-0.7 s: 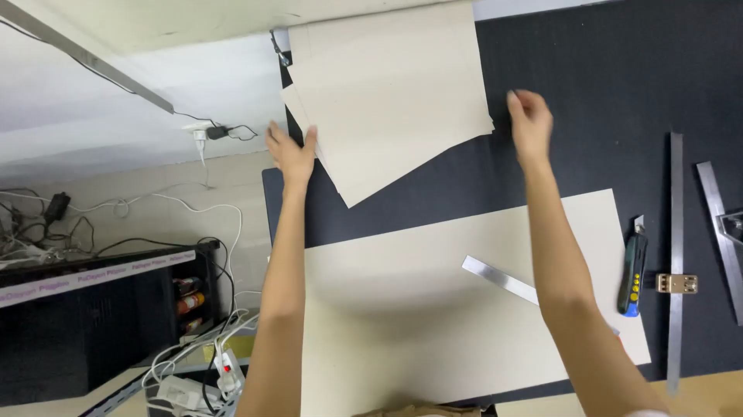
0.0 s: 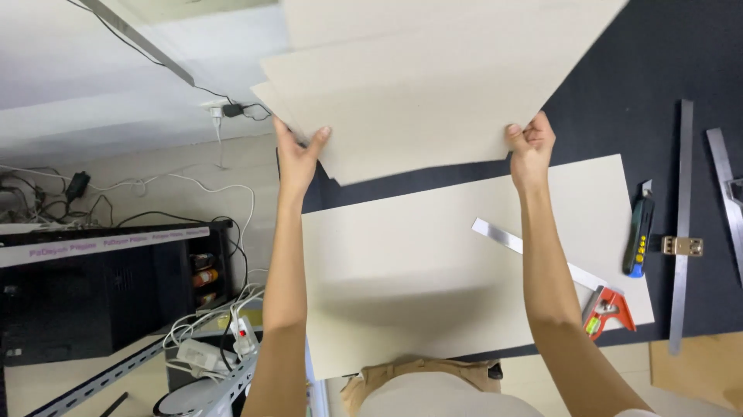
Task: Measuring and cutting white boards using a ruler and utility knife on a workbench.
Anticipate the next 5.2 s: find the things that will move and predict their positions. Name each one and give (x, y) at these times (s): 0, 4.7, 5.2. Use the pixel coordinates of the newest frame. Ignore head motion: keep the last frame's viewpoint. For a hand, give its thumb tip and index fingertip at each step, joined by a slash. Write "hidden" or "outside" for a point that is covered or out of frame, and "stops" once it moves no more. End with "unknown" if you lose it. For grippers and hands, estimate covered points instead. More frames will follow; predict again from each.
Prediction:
stack of white board offcuts: (424, 81) outside outside

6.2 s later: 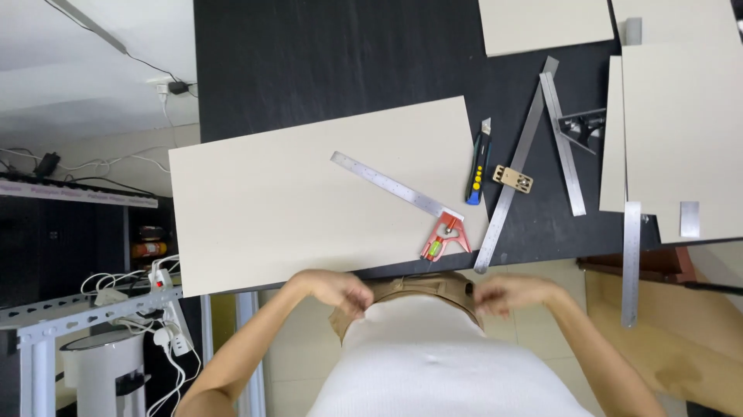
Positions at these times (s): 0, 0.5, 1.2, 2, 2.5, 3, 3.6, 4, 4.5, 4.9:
red combination square: (427, 211) (422, 205) (430, 212) (601, 202) (604, 207) stops
steel ruler with brass stop: (518, 164) (518, 164) (518, 164) (518, 164) (536, 172) (544, 186) (535, 189) (499, 177) (394, 260) (378, 264)
left hand: (363, 316)/(369, 310) (389, 254)/(385, 241) (400, 250)/(399, 233) (246, 238)/(192, 237) (220, 234)/(177, 238) (214, 233)/(179, 238) (215, 233)/(179, 238) (229, 231)/(192, 229) (414, 291)/(418, 262) (391, 278)/(390, 264)
right hand: (479, 309)/(477, 306) (433, 240)/(455, 199) (458, 224)/(460, 215) (576, 215)/(601, 203) (522, 214)/(555, 187) (542, 221)/(575, 211) (539, 221)/(575, 212) (522, 226)/(550, 213) (439, 278)/(446, 239) (460, 228)/(462, 211)

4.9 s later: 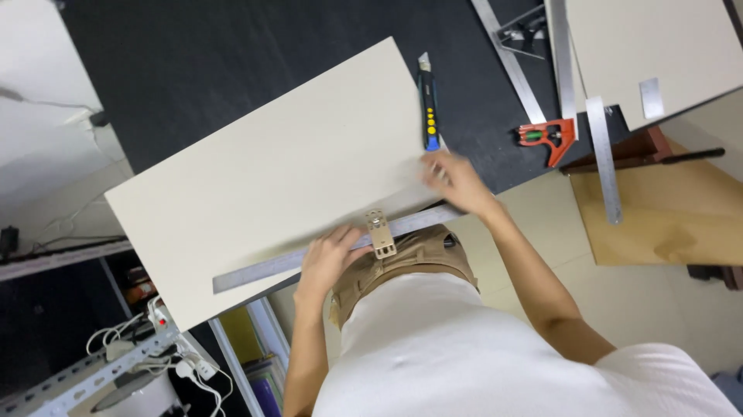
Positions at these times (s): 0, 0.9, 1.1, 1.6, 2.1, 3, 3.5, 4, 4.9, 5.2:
steel ruler with brass stop: (348, 243) (358, 238) (359, 242) (359, 227) (357, 224) (342, 217) (347, 211) (342, 216) (353, 213) (356, 211)
left hand: (370, 250)/(365, 237) (385, 255)/(382, 241) (381, 258)/(380, 245) (374, 235)/(369, 221) (375, 228)/(367, 218) (345, 221)/(330, 213) (393, 206)/(381, 191) (404, 203)/(390, 190) (414, 209)/(385, 166) (412, 202)/(390, 154)
right hand: (424, 178)/(421, 160) (395, 226)/(402, 223) (395, 227)/(395, 223) (379, 218)/(370, 211) (383, 206)/(372, 198) (435, 215)/(417, 157) (425, 220)/(411, 161) (421, 219)/(409, 164) (411, 212)/(395, 168) (413, 213)/(396, 167)

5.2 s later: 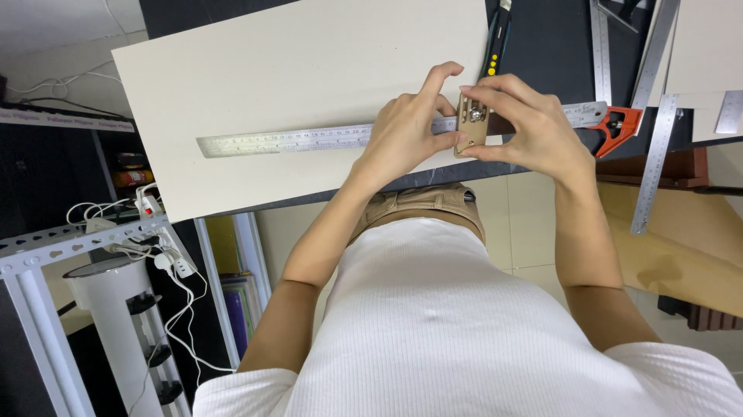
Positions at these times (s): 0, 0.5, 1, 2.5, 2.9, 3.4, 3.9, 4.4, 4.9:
steel ruler with brass stop: (401, 132) (377, 133) (359, 145) (251, 185) (208, 164) (204, 203) (176, 88) (209, 44) (188, 150)
blue and black utility knife: (497, 44) (497, 44) (497, 44) (497, 44) (497, 44) (497, 44) (497, 44) (497, 44) outside
left hand: (464, 141)/(461, 75) (445, 132)/(439, 81) (432, 144)/(434, 92) (305, 152)/(294, 105) (280, 166)/(283, 117) (282, 168)/(294, 138) (262, 149)/(275, 109) (247, 120)/(232, 105) (209, 227)/(192, 214)
right hand: (462, 153)/(463, 93) (470, 101)/(453, 104) (433, 123)/(454, 114) (323, 116)/(332, 136) (297, 144)/(309, 159) (304, 158)/(304, 166) (277, 170)/(289, 141) (345, 104)/(356, 95) (437, 11)/outside

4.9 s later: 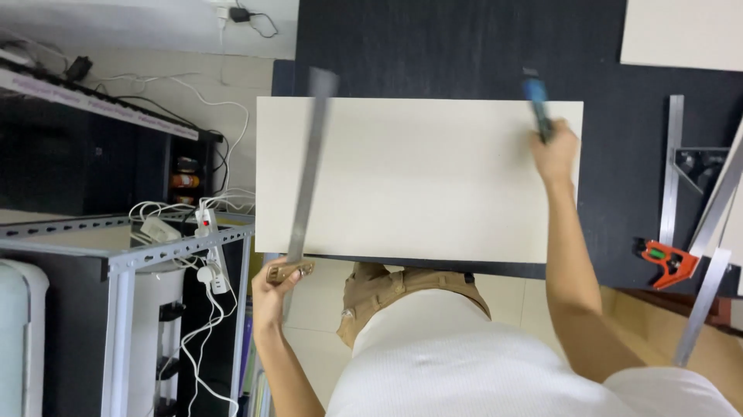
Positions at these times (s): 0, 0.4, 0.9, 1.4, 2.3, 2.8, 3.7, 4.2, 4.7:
large rectangular white board: (418, 180) (423, 188) (470, 152) (380, 110) (328, 126) stops
steel ruler with brass stop: (304, 203) (322, 228) (287, 164) (300, 43) (304, 26) (298, 22) (292, 21) (291, 20) (299, 23)
blue and black utility knife: (537, 107) (440, 98) (572, 94) (459, 125) (415, 22) (413, 21) (404, 30) (401, 27) (454, 108)
left hand: (304, 275)/(290, 259) (318, 292)/(313, 286) (264, 220)/(262, 219) (252, 76)/(244, 79) (268, 20)/outside (353, 35)/(346, 12) (384, 40)/(391, 13) (384, 42)/(392, 15) outside/(230, 5)
right hand: (535, 139)/(546, 132) (457, 113)/(458, 101) (552, 129)/(566, 108) (452, 149)/(469, 137) (402, 49)/(409, 39) (401, 49)/(408, 40) (413, 57)/(413, 26) (410, 47)/(406, 24) (437, 127)/(446, 116)

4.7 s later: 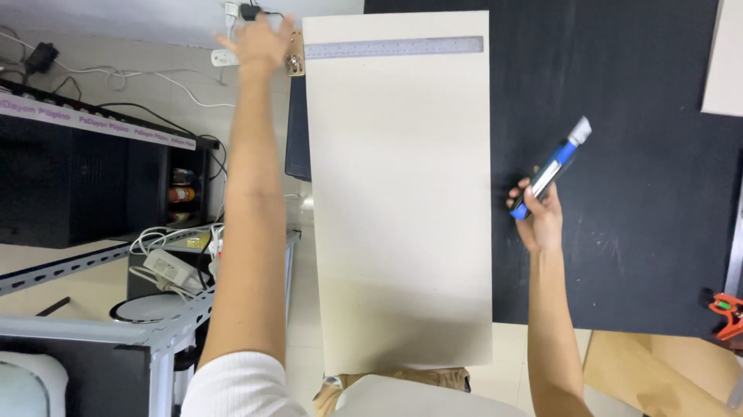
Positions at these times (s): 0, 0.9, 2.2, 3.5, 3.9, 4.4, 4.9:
large rectangular white board: (401, 185) (395, 202) (390, 201) (406, 235) (404, 236) (401, 230) (397, 240)
steel ruler with brass stop: (348, 50) (348, 170) (346, 171) (361, 245) (361, 276) (356, 260) (359, 267)
blue and black utility knife: (549, 170) (506, 157) (481, 199) (514, 294) (518, 280) (515, 263) (510, 268)
left hand: (297, 19)/(266, 25) (292, 179)/(274, 183) (446, 200)/(465, 175) (315, 238)/(293, 257) (315, 277)/(299, 291) (310, 259)/(286, 278) (313, 261)/(289, 278)
right hand: (524, 188)/(531, 175) (480, 171)/(496, 179) (484, 221)/(492, 189) (494, 300)/(497, 299) (494, 283)/(500, 280) (489, 267)/(499, 270) (470, 273)/(492, 270)

